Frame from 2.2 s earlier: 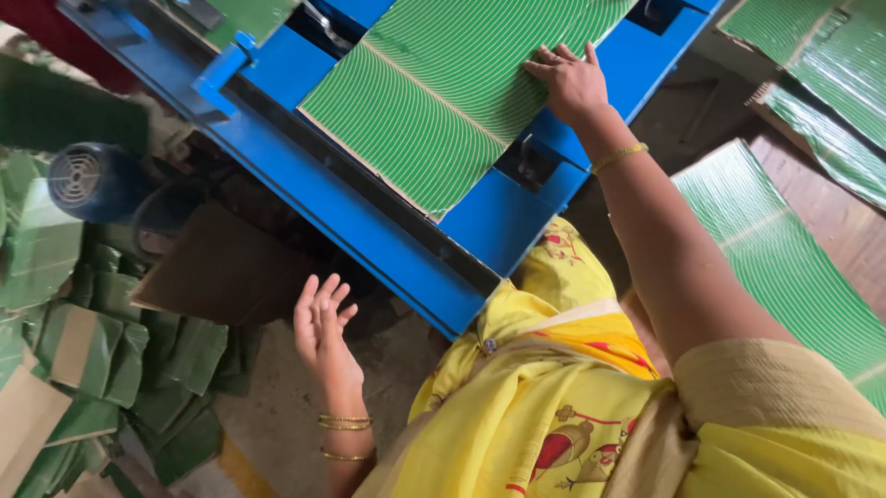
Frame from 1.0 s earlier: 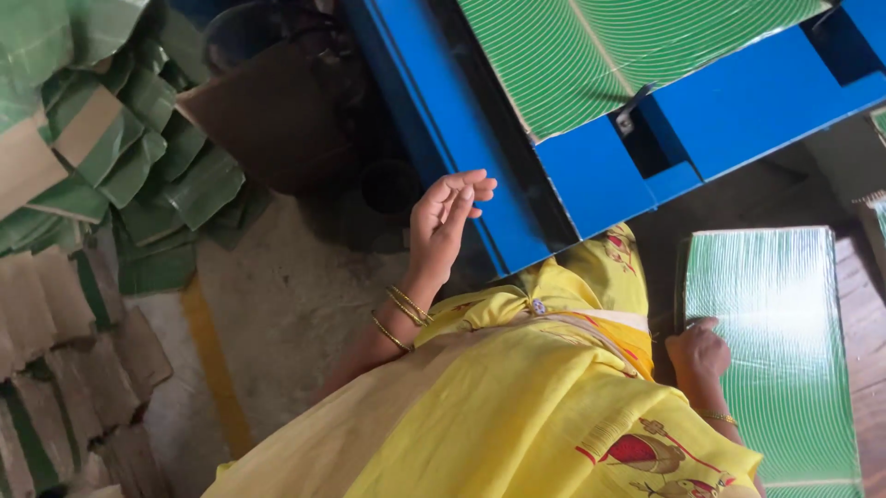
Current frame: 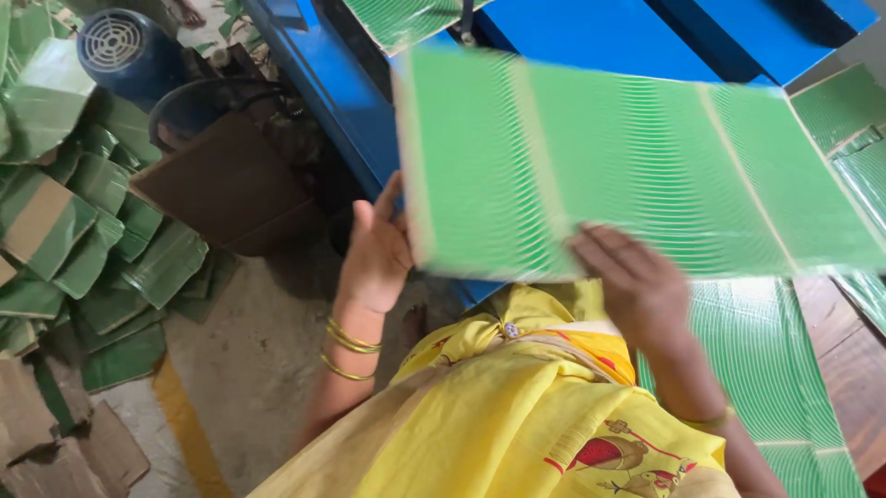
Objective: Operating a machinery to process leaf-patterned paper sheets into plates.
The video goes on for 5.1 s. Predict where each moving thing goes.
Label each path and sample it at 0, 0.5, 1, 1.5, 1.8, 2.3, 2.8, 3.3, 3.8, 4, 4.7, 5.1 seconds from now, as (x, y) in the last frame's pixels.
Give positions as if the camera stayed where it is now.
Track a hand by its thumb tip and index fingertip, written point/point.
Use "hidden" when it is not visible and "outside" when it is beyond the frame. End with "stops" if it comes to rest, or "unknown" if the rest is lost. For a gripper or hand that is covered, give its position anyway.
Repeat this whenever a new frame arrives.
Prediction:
green leaf-patterned paper sheet: (623, 169) (550, 198) (560, 181) (559, 180) (565, 177) (593, 142) (513, 24) (581, 53) (590, 37) stops
green leaf-patterned paper sheet: (755, 373) (755, 373) (755, 373) (755, 373) (755, 373) (755, 373) (755, 373) (755, 373) (755, 373) (755, 373) (748, 319) (851, 147)
left hand: (371, 203)/(414, 185) (343, 243)/(352, 215) (384, 241)/(386, 235) (379, 237)/(382, 232) (376, 234)/(383, 234) (376, 235)/(378, 225) (392, 128)/(365, 107) (487, 170)/(483, 150) (490, 215)/(495, 187) (471, 218)/(479, 195) (479, 214)/(489, 196) (455, 208)/(466, 186)
right hand: (599, 262)/(576, 237) (609, 276)/(586, 227) (613, 261)/(600, 211) (613, 264)/(599, 212) (617, 262)/(603, 211) (639, 246)/(630, 210) (600, 50)/(588, 11) (641, 114)/(633, 81) (630, 294)/(694, 275) (625, 302)/(675, 279) (666, 281)/(675, 282) (856, 255)/(855, 242)

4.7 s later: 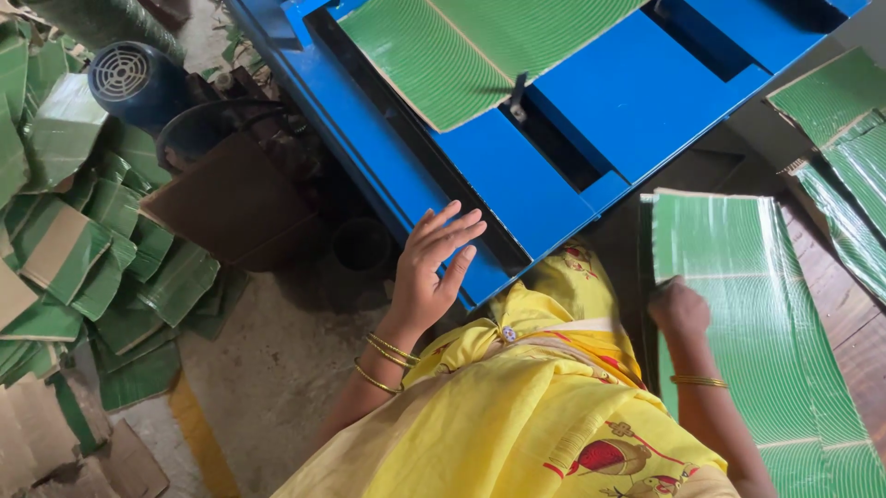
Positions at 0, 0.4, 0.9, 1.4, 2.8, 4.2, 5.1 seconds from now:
green leaf-patterned paper sheet: (755, 346) (856, 169) (582, 203) (564, 192) (597, 151) (372, 34) (372, 34)
green leaf-patterned paper sheet: hidden (741, 362) (741, 362) (741, 362) (741, 362) (741, 362) (657, 254)
left hand: (474, 245)/(483, 226) (448, 242)/(459, 217) (380, 248)/(395, 215) (370, 251)/(393, 240) (372, 259)/(394, 204) (354, 212)/(364, 172) (345, 274)/(399, 230)
right hand: (663, 289)/(673, 289) (855, 263)/(853, 250) (549, 276)/(533, 257) (638, 247)/(620, 217) (665, 213)/(658, 175) (588, 224)/(652, 194) (647, 293)/(630, 269)

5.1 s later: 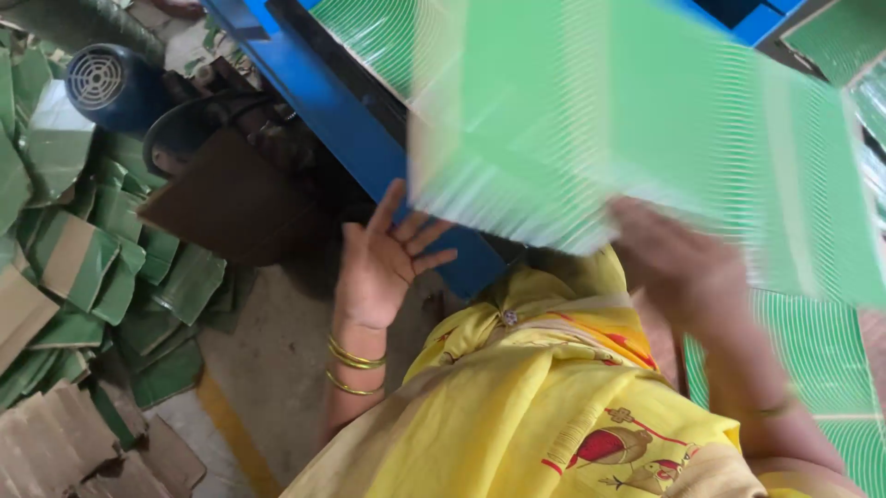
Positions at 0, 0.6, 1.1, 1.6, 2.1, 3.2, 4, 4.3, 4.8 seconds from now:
green leaf-patterned paper sheet: (637, 152) (541, 221) (540, 195) (544, 191) (551, 196) (493, 56) (438, 33) stops
green leaf-patterned paper sheet: (810, 367) (810, 367) (810, 367) (810, 367) (810, 367) (810, 367) (810, 367) (810, 367) (779, 206)
left hand: (357, 227)/(408, 188) (325, 305)/(324, 267) (377, 273)/(388, 271) (407, 269)/(434, 267) (386, 253)/(381, 254) (405, 297)/(375, 262) (355, 248)/(329, 222) (366, 221)/(348, 194) (402, 217)/(392, 191)
right hand: (660, 241)/(639, 216) (526, 350)/(492, 297) (591, 293)/(547, 242) (618, 282)/(562, 239) (642, 288)/(600, 238) (628, 42)/(608, 31) (576, 90)/(551, 60) (612, 173)/(661, 146) (651, 214)/(661, 194)

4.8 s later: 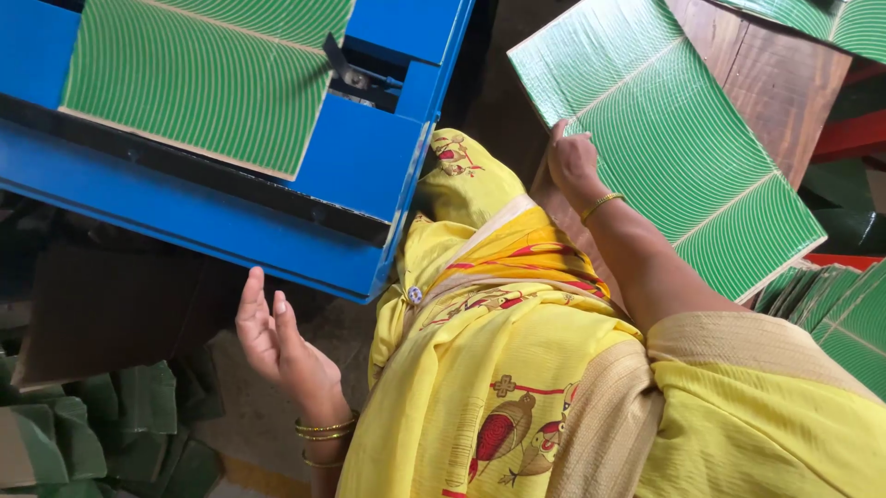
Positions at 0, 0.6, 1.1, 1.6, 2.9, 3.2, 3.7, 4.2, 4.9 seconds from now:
green leaf-patterned paper sheet: (664, 145) (618, 65) (385, 288) (385, 320) (441, 240) (405, 256) (224, 305) (356, 76) (134, 88)
left hand: (281, 301)/(256, 279) (273, 332)/(254, 304) (188, 429)/(230, 368) (219, 440)/(254, 417) (364, 335)/(386, 322) (329, 360)/(348, 338) (295, 371)/(217, 365) (293, 385)/(256, 368) (231, 360)/(199, 336)
right hand: (566, 142)/(569, 118) (660, 41)/(649, 12) (466, 362)/(425, 371) (519, 303)/(454, 291) (572, 227)/(536, 206) (536, 259)/(510, 255) (457, 31)/(407, 1) (499, 32)/outside (567, 171)/(631, 125)

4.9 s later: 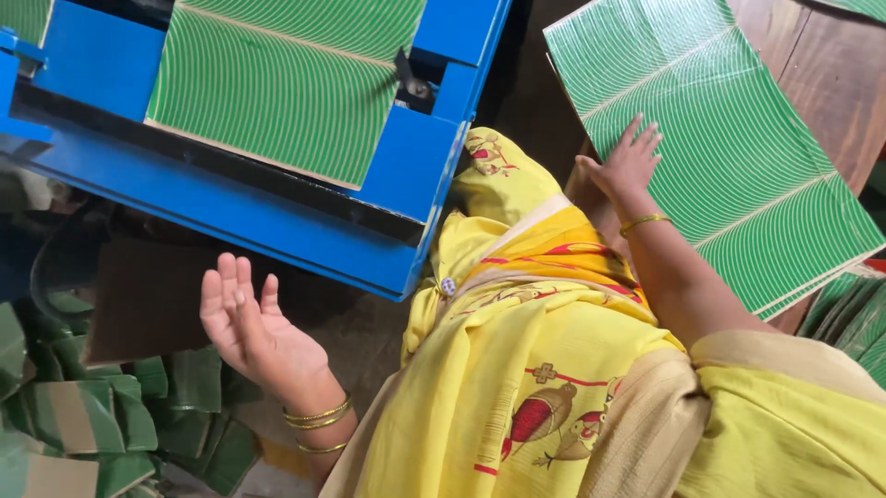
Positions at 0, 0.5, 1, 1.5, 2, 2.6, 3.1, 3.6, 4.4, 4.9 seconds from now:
green leaf-patterned paper sheet: (706, 145) (654, 103) outside (436, 254) (457, 216) (466, 175) (447, 181) (428, 190) (309, 67) (382, 56)
left hand: (237, 295)/(210, 271) (216, 334)/(183, 316) (273, 292)/(274, 247) (224, 376)/(229, 339) (325, 322)/(346, 313) (351, 288)/(373, 279) (336, 304)/(358, 291) (325, 330)/(299, 294) (275, 377)/(220, 347) (277, 355)/(235, 321)
right hand: (578, 152)/(645, 106) (547, 100)/(560, 76) (744, 69)/(726, 35) (465, 380)/(415, 346) (484, 343)/(427, 263) (544, 253)/(513, 205) (549, 231)/(518, 210) (593, 154)/(566, 133) outside (526, 41)/(492, 9)

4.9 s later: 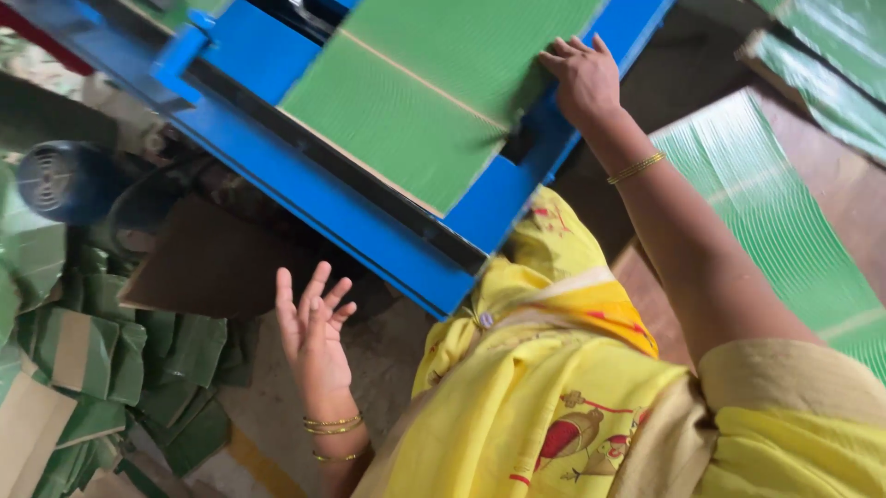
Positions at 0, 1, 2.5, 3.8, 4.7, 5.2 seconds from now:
green leaf-patterned paper sheet: (450, 62) (342, 44) hidden hidden hidden hidden
green leaf-patterned paper sheet: (775, 235) (777, 209) (527, 231) (469, 167) (418, 59) (483, 66)
left hand: (316, 301)/(283, 271) (353, 270)/(332, 240) (378, 287)/(401, 286) (363, 300)/(380, 287) (368, 259)/(317, 235) (343, 263)/(309, 238)
right hand: (564, 81)/(538, 52) (681, 169)/(693, 158) (460, 301)/(448, 237) (510, 286)/(472, 265) (513, 68)/(494, 42) (593, 125)/(573, 94)

